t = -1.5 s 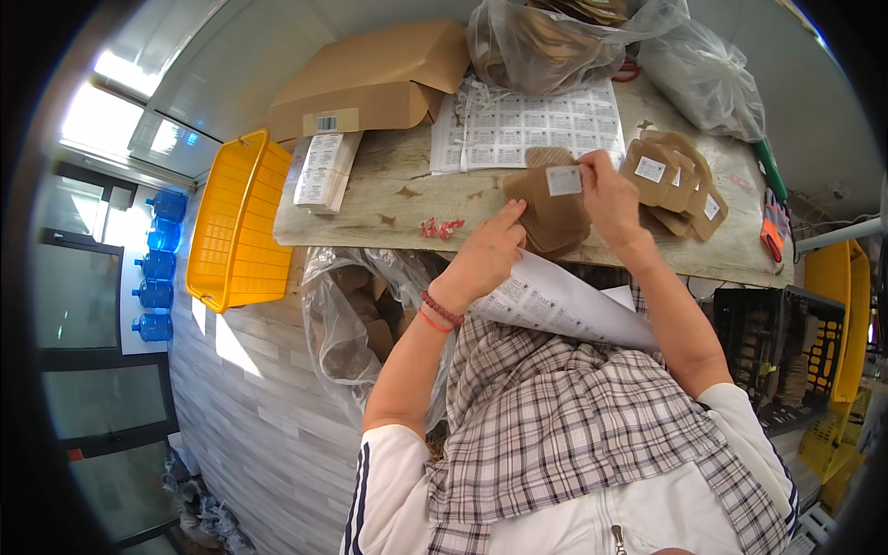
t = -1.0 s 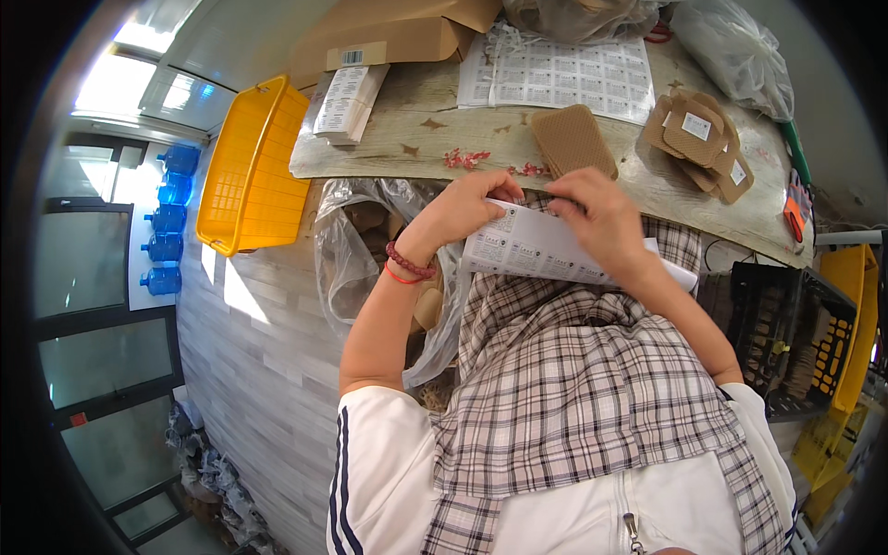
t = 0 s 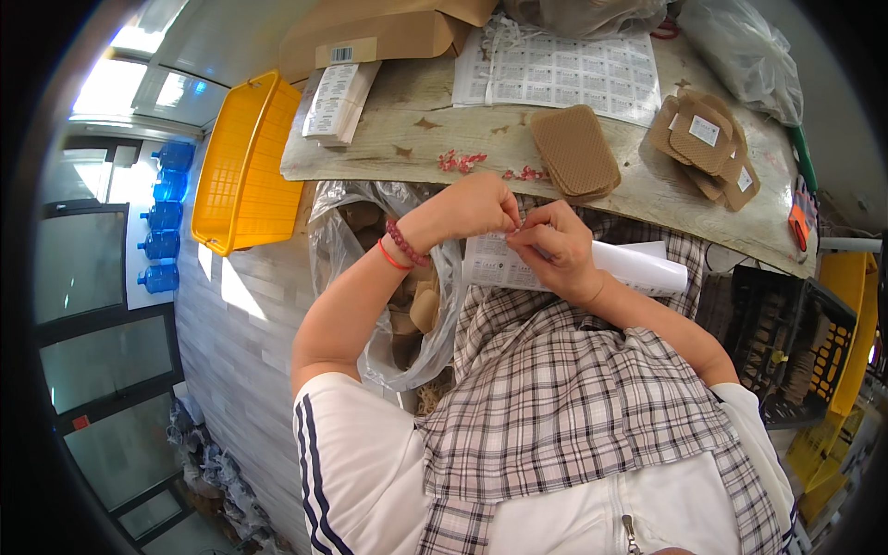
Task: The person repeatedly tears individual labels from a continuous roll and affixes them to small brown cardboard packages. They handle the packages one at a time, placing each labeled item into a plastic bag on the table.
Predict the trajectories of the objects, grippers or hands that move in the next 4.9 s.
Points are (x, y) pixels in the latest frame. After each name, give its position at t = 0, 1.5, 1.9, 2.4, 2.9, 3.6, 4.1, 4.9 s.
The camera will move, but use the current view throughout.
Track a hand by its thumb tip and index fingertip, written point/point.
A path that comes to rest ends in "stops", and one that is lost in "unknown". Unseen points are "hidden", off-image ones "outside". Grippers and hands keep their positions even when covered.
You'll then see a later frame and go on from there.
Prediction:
curled white label sheet: (583, 268) (588, 252) (588, 252) (588, 252) (588, 252) (555, 266) (516, 271) (520, 269)
brown cardboard piece: (573, 150) (573, 150) (573, 150) (575, 151) (658, 115) (717, 133) stops
small white label: (516, 229) (576, 152) (572, 149) (575, 148) (661, 109) (720, 129) stops
left hand: (509, 231)/(509, 230) (548, 193)/(548, 189) (551, 196)/(551, 193) (549, 196)/(547, 194) (539, 197)/(538, 194) (482, 238)/(479, 237) (557, 252)/(553, 236) (552, 248)/(558, 226)
right hand: (514, 245)/(518, 240) (584, 135)/(588, 134) (580, 140)/(580, 122) (590, 134)/(589, 126) (685, 101)/(689, 101) (616, 285)/(623, 239) (620, 246)/(622, 214) (619, 228)/(617, 216)

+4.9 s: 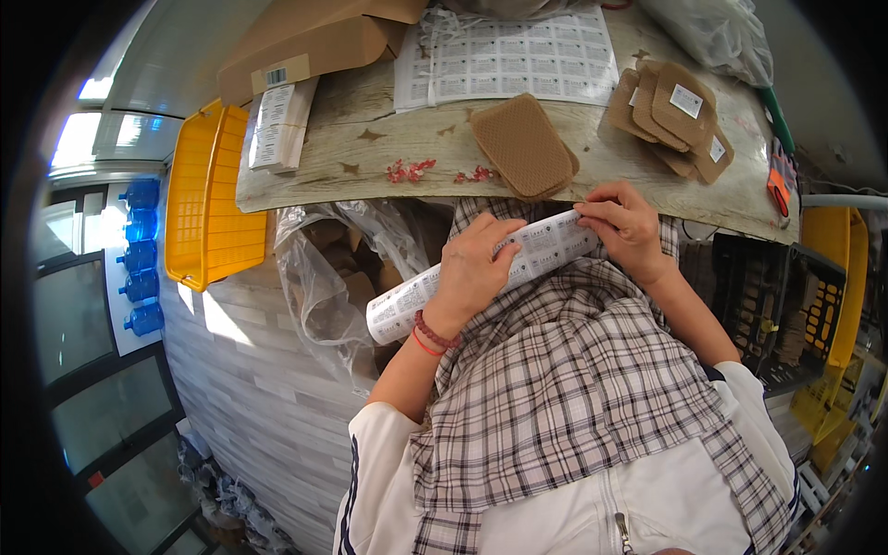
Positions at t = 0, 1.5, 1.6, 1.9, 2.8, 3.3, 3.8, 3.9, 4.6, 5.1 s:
curled white label sheet: (486, 275) (483, 282) (483, 283) (486, 282) (491, 277) (479, 262) (474, 254) stops
small white label: hidden hidden hidden hidden (569, 242) (575, 169) (529, 141) (528, 140) stops
left hand: (516, 250)/(519, 226) (535, 246)/(536, 234) (536, 247)/(537, 235) (534, 249)/(534, 240) (525, 245)/(524, 235) (523, 224)/(514, 220) (527, 208)/(519, 205) stops
right hand: (584, 219)/(581, 208) (573, 239)/(571, 224) (573, 241)/(570, 226) (573, 242)/(570, 238) (589, 234)/(590, 222) (585, 149)/(586, 152) (537, 117)/(540, 117) (536, 118)/(539, 117) (534, 123)/(536, 119) (537, 125)/(533, 105)

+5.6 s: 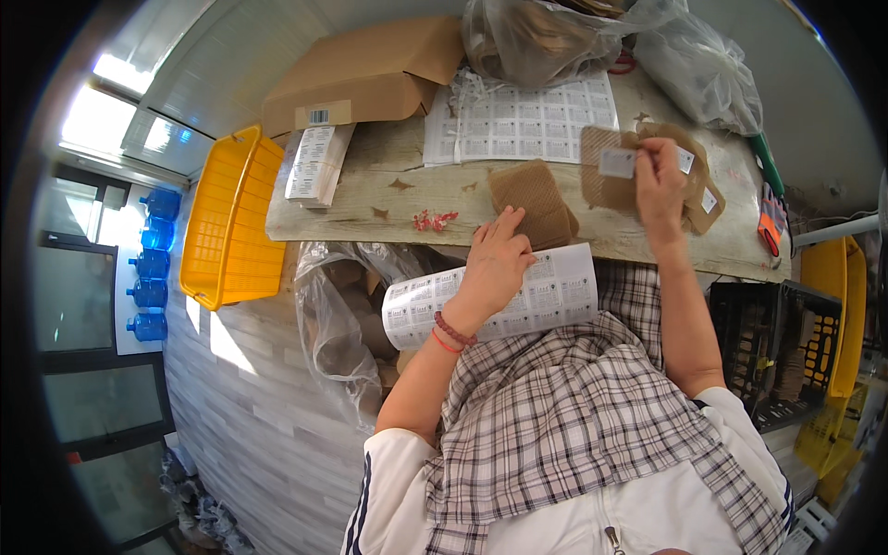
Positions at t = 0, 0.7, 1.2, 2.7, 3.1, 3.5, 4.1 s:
brown cardboard piece: (613, 169) (666, 163) stops
brown cardboard piece: (531, 203) (531, 203) (531, 203) (531, 203) (531, 203) (531, 203) (577, 181)
small white label: (617, 162) (668, 159) stops
small white label: hidden hidden hidden (534, 198) (534, 197) (532, 199) (581, 171)
left hand: (530, 258)/(522, 257) (542, 265)/(540, 259) (547, 273)/(545, 267) (528, 255)/(525, 254) (528, 254)/(524, 255) (526, 256)/(524, 254) (519, 257)/(515, 254)
right hand: (644, 150)/(645, 142) (567, 264)/(568, 254) (569, 270)/(569, 262) (542, 180)/(545, 178) (541, 182)/(545, 178) (546, 176)/(545, 156) (615, 148)/(617, 143)

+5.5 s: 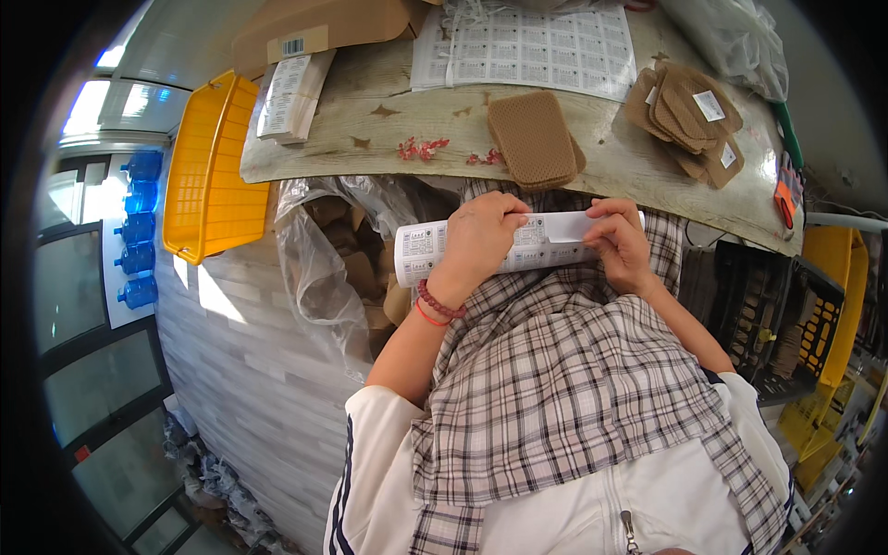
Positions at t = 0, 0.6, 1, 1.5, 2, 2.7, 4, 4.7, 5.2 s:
curled white label sheet: (519, 244) (520, 224) (518, 222) (520, 221) (527, 226) (534, 221) (538, 229) (544, 222) (544, 220)
brown cardboard piece: (533, 137) (533, 137) (533, 137) (533, 137) (535, 137) (690, 91) (701, 111) stops
small white label: (568, 228) (542, 133) (540, 134) (539, 133) (536, 131) (698, 84) (705, 107) stops
small white label: hidden hidden hidden hidden hidden hidden (585, 212) (534, 132) (530, 132)
left hand: (521, 217)/(524, 215) (526, 195)/(528, 193) (523, 198)/(526, 193) (525, 193)/(524, 195) (521, 196)/(523, 197) (532, 186)/(530, 184) (508, 208)/(507, 200) (517, 197)/(516, 186) (517, 197)/(515, 188)
right hand: (589, 233)/(591, 232) (552, 115)/(554, 115) (550, 113)/(554, 113) (549, 114)/(551, 113) (554, 114)/(552, 95) (714, 82)/(721, 74) (595, 198)/(597, 195) (544, 114)/(546, 115) (540, 115)/(545, 114)

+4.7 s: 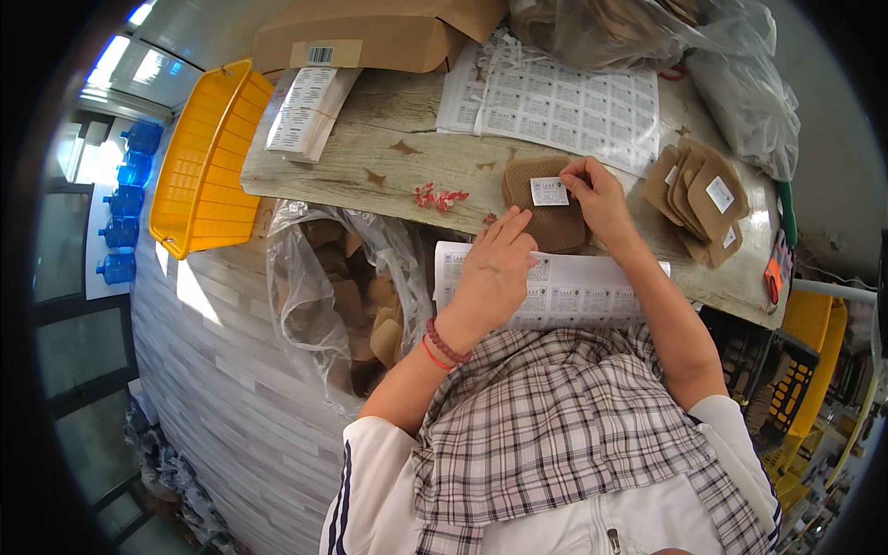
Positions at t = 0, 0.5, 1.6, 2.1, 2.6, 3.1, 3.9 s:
curled white label sheet: (549, 289) (551, 287) (556, 300) (571, 304) (564, 311) (560, 307) (572, 296)
brown cardboard piece: (545, 203) (545, 203) (572, 198) (719, 200) stops
small white label: (549, 191) (546, 191) (575, 187) (723, 197) stops
small white label: hidden hidden hidden hidden hidden (550, 269) (549, 193)
left hand: (528, 261)/(528, 249) (528, 261)/(527, 251) (524, 258)/(522, 251) (544, 266)/(542, 255) (539, 268)/(536, 262) (510, 265)/(509, 256) (528, 256)/(528, 248)
right hand: (563, 176)/(564, 176) (560, 177)/(564, 176) (619, 163)/(622, 156) (605, 244)/(607, 228) (566, 275)/(565, 268) (567, 279)/(573, 278) (562, 175)/(565, 176)

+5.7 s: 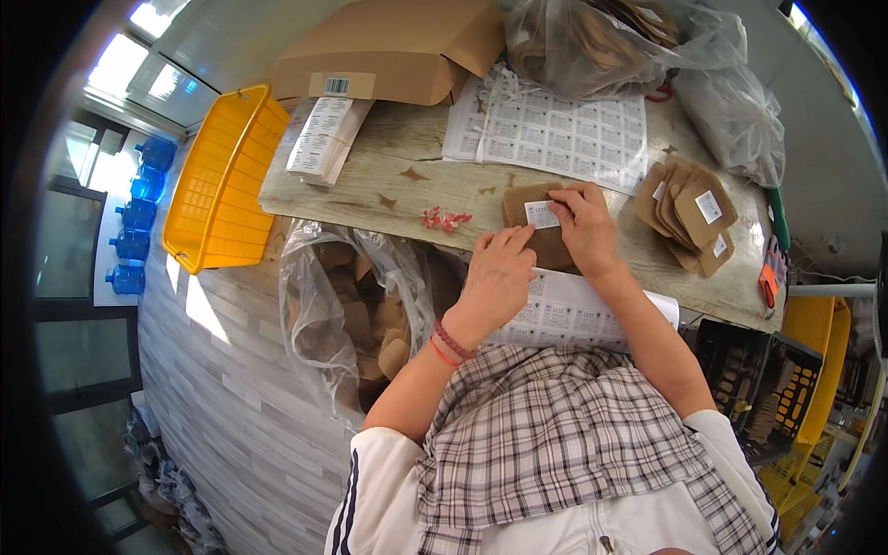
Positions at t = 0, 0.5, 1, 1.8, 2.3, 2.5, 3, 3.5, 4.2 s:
brown cardboard piece: (541, 225) (541, 225) (541, 225) (541, 225) (541, 225) (541, 225) (541, 225) (541, 225) (585, 203)
small white label: (542, 214) (542, 215) (542, 216) (545, 219) (543, 218) (543, 219) (541, 219) (543, 219) (584, 192)
left hand: (530, 274)/(528, 267) (534, 238)/(534, 207) (535, 242)/(537, 195) (527, 266)/(528, 253) (527, 265)/(528, 252) (525, 264)/(530, 245) (526, 259)/(536, 231) (523, 261)/(534, 234) (529, 255)/(535, 216)
right hand: (558, 202)/(557, 193) (551, 208)/(557, 200) (554, 207)/(560, 204) (558, 207)/(562, 206) (557, 207)/(561, 206) (557, 207)/(561, 205) (556, 206)/(560, 203) (560, 206)/(560, 192) (612, 183)/(614, 176)

